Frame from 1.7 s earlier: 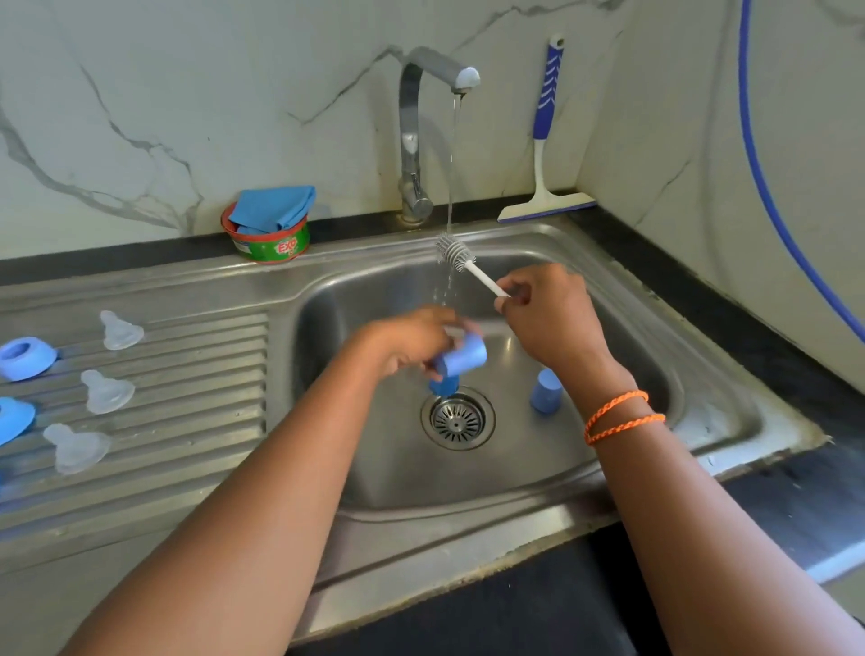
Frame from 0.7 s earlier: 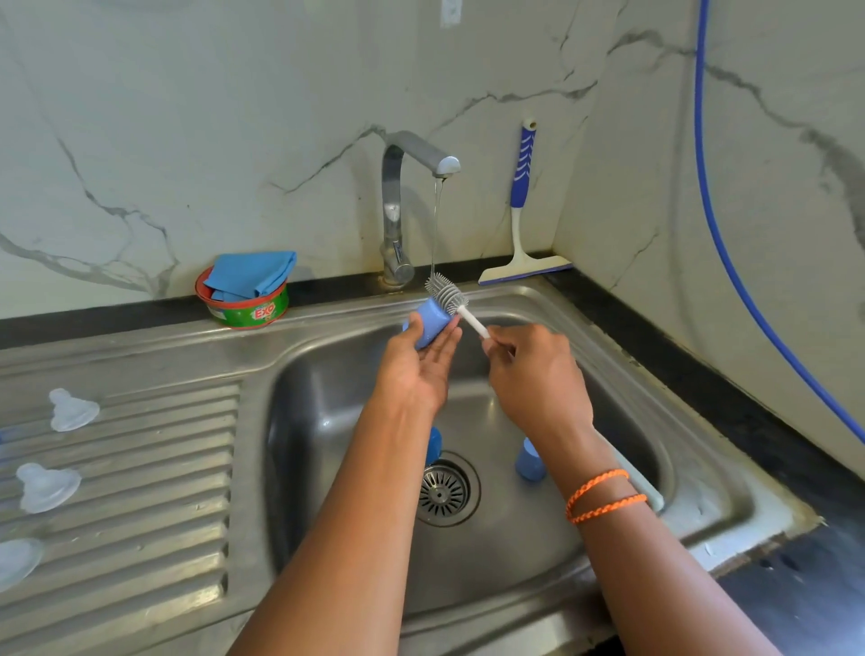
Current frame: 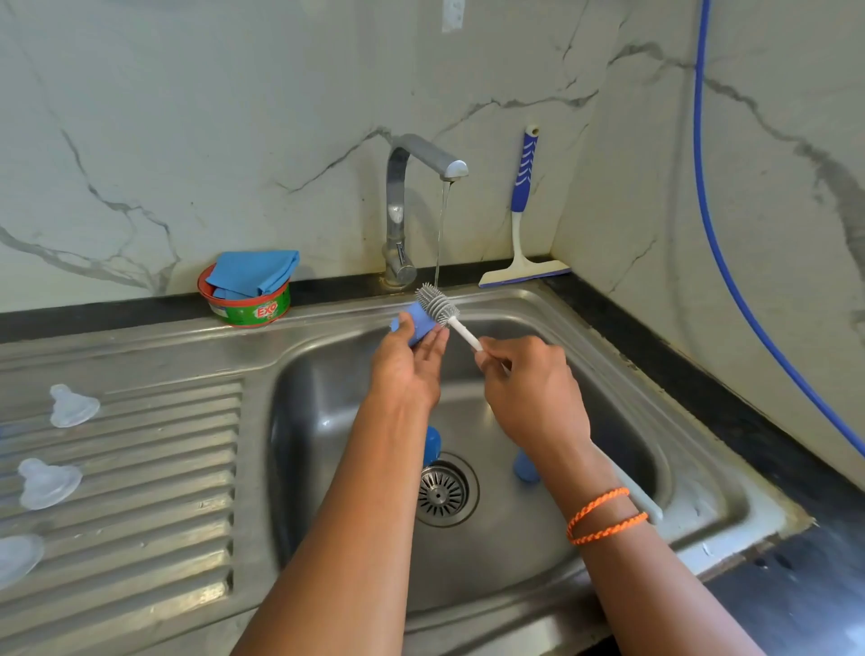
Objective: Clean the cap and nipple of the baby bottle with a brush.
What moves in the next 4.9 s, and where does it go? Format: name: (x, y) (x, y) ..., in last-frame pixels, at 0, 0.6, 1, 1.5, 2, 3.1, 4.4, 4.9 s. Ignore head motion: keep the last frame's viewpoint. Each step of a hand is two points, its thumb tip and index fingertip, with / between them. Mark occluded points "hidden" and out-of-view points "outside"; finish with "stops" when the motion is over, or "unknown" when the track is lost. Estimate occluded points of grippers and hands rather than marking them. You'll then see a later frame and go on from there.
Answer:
white and grey bottle brush: (468, 335) (487, 326) (476, 328) (479, 331) (478, 338) (469, 335) (470, 344) (473, 335)
light blue bottle cap: (415, 322) (440, 320) (440, 324) (440, 322) (426, 318) (425, 322) (412, 314) (421, 311)
left hand: (414, 315)/(419, 322) (436, 317)/(437, 322) (440, 318)/(437, 318) (437, 317)/(442, 321) (423, 322)/(427, 320) (417, 326)/(417, 300) (408, 314)/(419, 314) (411, 315)/(428, 315)
right hand: (486, 350)/(478, 352) (503, 344)/(496, 356) (492, 343)/(484, 350) (496, 350)/(490, 362) (492, 351)/(482, 357) (482, 350)/(474, 357) (485, 357)/(471, 357) (487, 349)/(480, 369)

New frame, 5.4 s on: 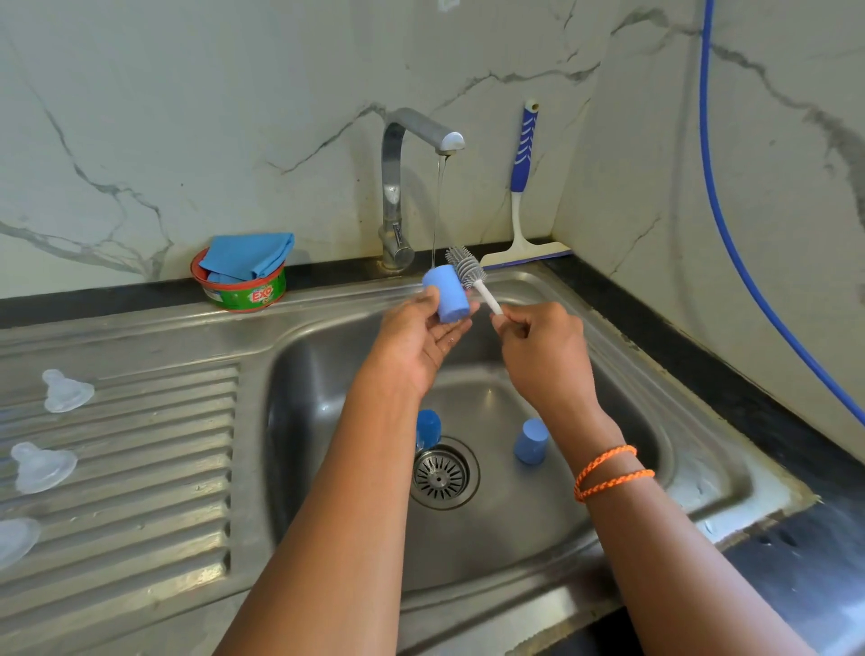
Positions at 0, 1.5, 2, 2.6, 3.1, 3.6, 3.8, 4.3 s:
white and grey bottle brush: (491, 300) (481, 310) (477, 327) (476, 327) (468, 335) (457, 336) (458, 324) (464, 328)
light blue bottle cap: (447, 293) (408, 298) (406, 316) (421, 310) (426, 309) (420, 319) (412, 314) (399, 304)
left hand: (437, 294)/(444, 294) (409, 288)/(407, 292) (409, 307)/(411, 315) (422, 306)/(415, 306) (424, 311)/(425, 307) (418, 296)/(427, 304) (414, 286)/(419, 304) (389, 297)/(394, 304)
right hand: (504, 318)/(515, 351) (518, 311)/(498, 307) (501, 327)/(484, 321) (504, 333)/(498, 331) (481, 342)/(478, 341) (470, 338)/(474, 332) (474, 328)/(472, 323) (488, 330)/(490, 349)

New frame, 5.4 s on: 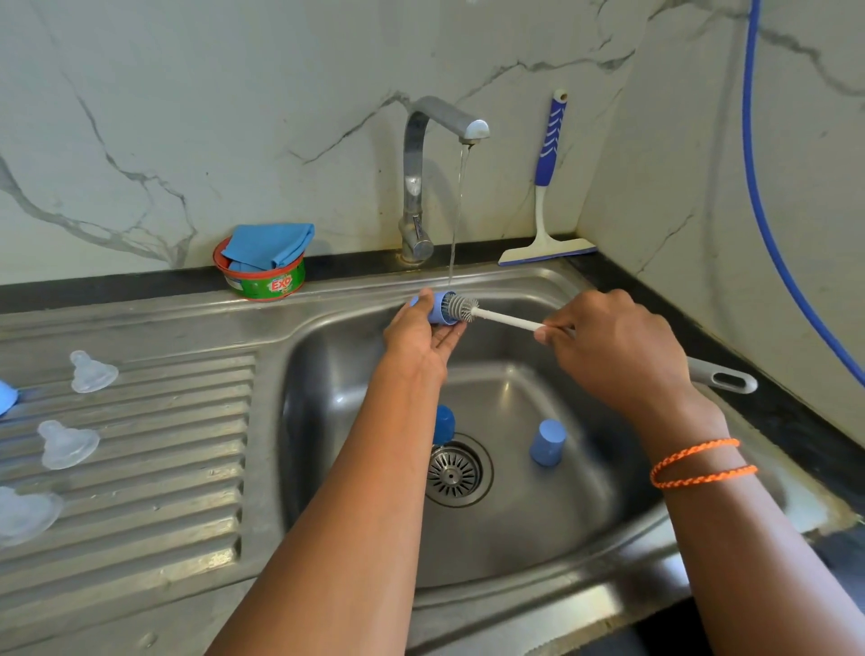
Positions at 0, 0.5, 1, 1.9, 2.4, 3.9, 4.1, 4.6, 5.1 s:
white and grey bottle brush: (518, 322) (506, 333) (505, 305) (509, 318) (521, 319) (490, 327) (493, 315) (489, 331) (502, 327)
left hand: (439, 293)/(434, 300) (424, 293)/(420, 302) (429, 283)/(440, 295) (421, 287)/(433, 296) (423, 283)/(428, 294) (431, 259)/(434, 275) (431, 263)/(434, 278) (425, 267)/(431, 280) (434, 287)/(436, 286)
right hand: (542, 325)/(544, 323) (534, 335)/(531, 340) (527, 316)/(528, 328) (535, 330)/(534, 339) (547, 326)/(545, 325) (515, 333)/(512, 338) (519, 321)/(520, 331) (512, 340)/(515, 353) (526, 336)/(526, 353)

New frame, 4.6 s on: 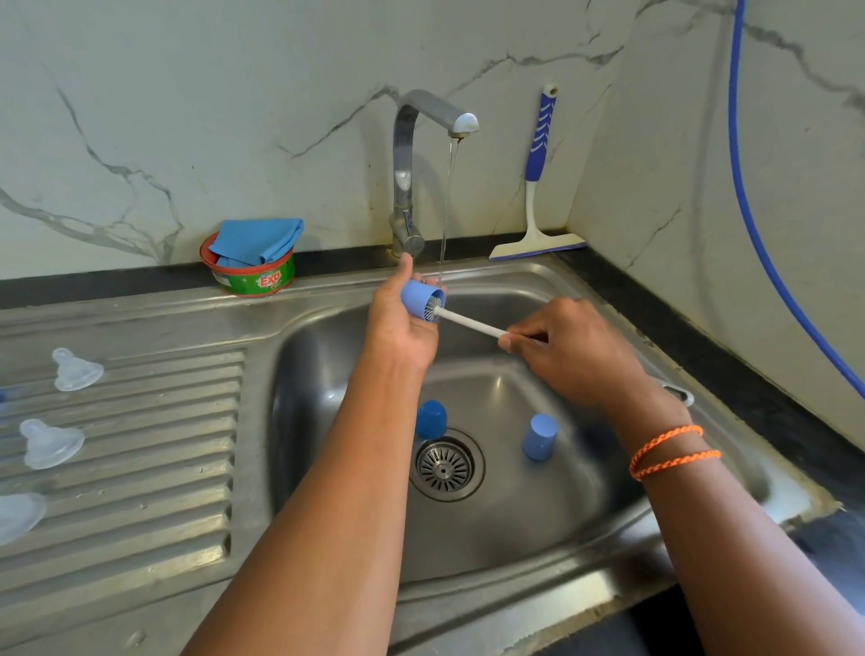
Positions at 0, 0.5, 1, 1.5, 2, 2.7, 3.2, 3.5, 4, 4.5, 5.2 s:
white and grey bottle brush: (480, 326) (493, 321) (506, 325) (493, 324) (485, 318) (479, 323) (484, 327) (485, 332) (501, 303) (509, 300) (505, 313)
light blue bottle cap: (422, 299) (431, 294) (427, 296) (434, 303) (431, 303) (425, 303) (428, 301) (423, 300) (446, 295) (444, 291) (423, 289)
left hand: (416, 262)/(422, 275) (425, 281)/(428, 281) (419, 288)/(417, 281) (420, 293)/(426, 282) (431, 273)/(431, 292) (424, 274)/(427, 294) (427, 278)/(429, 282) (422, 289)/(420, 286) (464, 307)/(436, 274) (463, 306)/(444, 272) (419, 277)/(430, 285)
right hand: (503, 334)/(506, 347) (517, 331)/(517, 347) (532, 331)/(536, 345) (516, 330)/(518, 335) (508, 324)/(508, 327) (505, 333)/(505, 350) (511, 336)/(525, 361) (507, 339)/(508, 361) (521, 315)/(519, 338) (535, 315)/(531, 337) (528, 322)/(527, 334)

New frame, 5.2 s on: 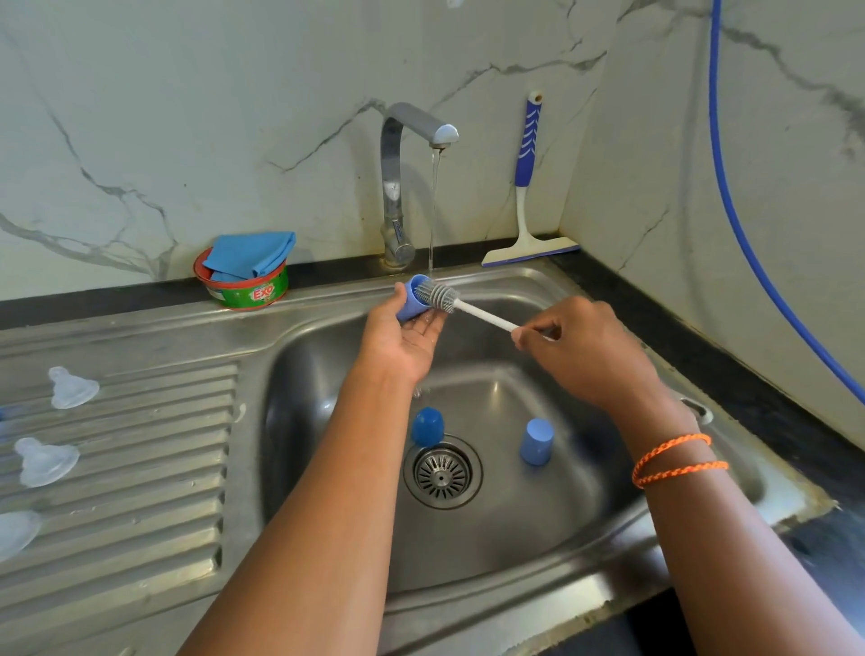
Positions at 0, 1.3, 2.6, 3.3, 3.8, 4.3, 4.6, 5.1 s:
white and grey bottle brush: (495, 319) (468, 347) (198, 356) (214, 360) (358, 321) (481, 338) (495, 338) (500, 304)
light blue bottle cap: (414, 298) (384, 290) (139, 345) (165, 351) stops
light blue bottle cap: (537, 441) (537, 441) (537, 441) (537, 441) (537, 441) (537, 441) (535, 441) (455, 331)
left hand: (410, 285)/(422, 293) (401, 295)/(381, 264) (129, 367)/(121, 314) (164, 382)/(142, 332) (260, 304)/(242, 269) (444, 343)/(451, 347) (543, 445)/(541, 403) (455, 336)/(447, 333)
right hand: (517, 327)/(517, 339) (494, 354)/(499, 382) (227, 365)/(240, 396) (240, 367)/(258, 392) (386, 335)/(387, 364) (501, 349)/(516, 373) (517, 344)/(533, 356) (522, 315)/(534, 338)

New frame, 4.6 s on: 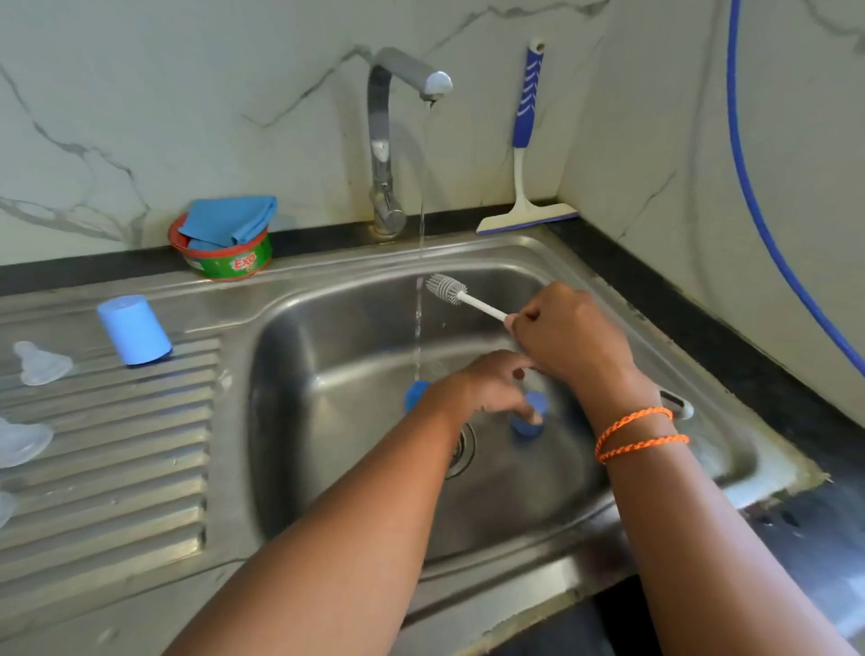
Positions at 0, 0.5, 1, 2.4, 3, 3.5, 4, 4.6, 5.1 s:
white and grey bottle brush: (489, 310) (495, 274) (479, 277) (482, 285) (493, 278) (490, 275) (483, 276) (472, 285) (471, 296)
light blue bottle cap: (528, 414) (448, 302) (429, 277) (404, 272) (420, 271) (421, 269) (447, 277) (430, 276) (408, 274)
left hand: (537, 418)/(535, 376) (448, 308)/(439, 305) (425, 265)/(420, 260) (397, 261)/(403, 269) (415, 262)/(415, 264) (416, 260)/(407, 254) (442, 275)/(444, 280) (421, 276)/(431, 276) (402, 280)/(410, 278)
right hand: (512, 316)/(528, 328) (518, 286)/(530, 310) (504, 291)/(505, 313) (509, 299)/(520, 338) (516, 293)/(528, 328) (513, 291)/(522, 327) (507, 293)/(521, 328) (493, 298)/(500, 326) (495, 307)/(495, 330)

